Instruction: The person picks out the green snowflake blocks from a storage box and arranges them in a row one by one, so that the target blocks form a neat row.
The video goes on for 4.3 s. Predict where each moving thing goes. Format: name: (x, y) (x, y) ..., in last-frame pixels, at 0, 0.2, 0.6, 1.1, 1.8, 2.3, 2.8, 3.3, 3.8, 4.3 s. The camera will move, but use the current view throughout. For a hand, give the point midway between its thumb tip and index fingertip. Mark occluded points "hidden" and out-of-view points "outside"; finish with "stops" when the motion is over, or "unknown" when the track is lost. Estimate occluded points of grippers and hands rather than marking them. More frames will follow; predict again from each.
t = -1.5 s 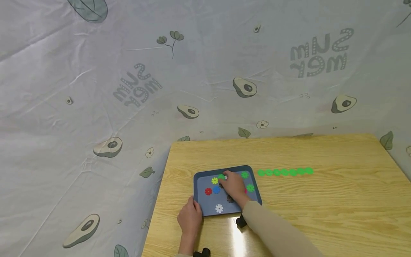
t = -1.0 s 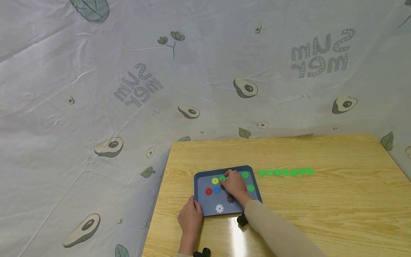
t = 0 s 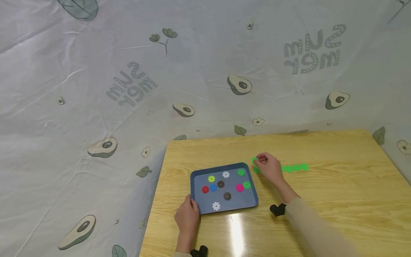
green snowflake block: (255, 160) (279, 159) (314, 165) stops
green snowflake block: (241, 172) (241, 172) (241, 172) (241, 172) (241, 172) (241, 172) (240, 171) (246, 169) (253, 166) (260, 163)
right hand: (260, 159) (284, 158) (319, 164) (320, 166) (306, 163) (255, 165) (242, 171) (244, 173) (242, 175) (265, 161)

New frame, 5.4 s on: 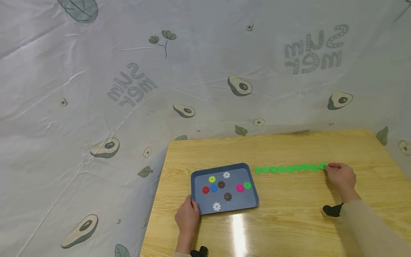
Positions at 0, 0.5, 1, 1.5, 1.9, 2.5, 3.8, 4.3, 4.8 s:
green snowflake block: (247, 186) (247, 186) (247, 186) (247, 186) hidden hidden (286, 166) (333, 165) (331, 165)
right hand: (332, 167) (331, 168) (297, 160) (253, 172) (243, 183) (248, 184) (292, 163) (336, 164) (338, 165)

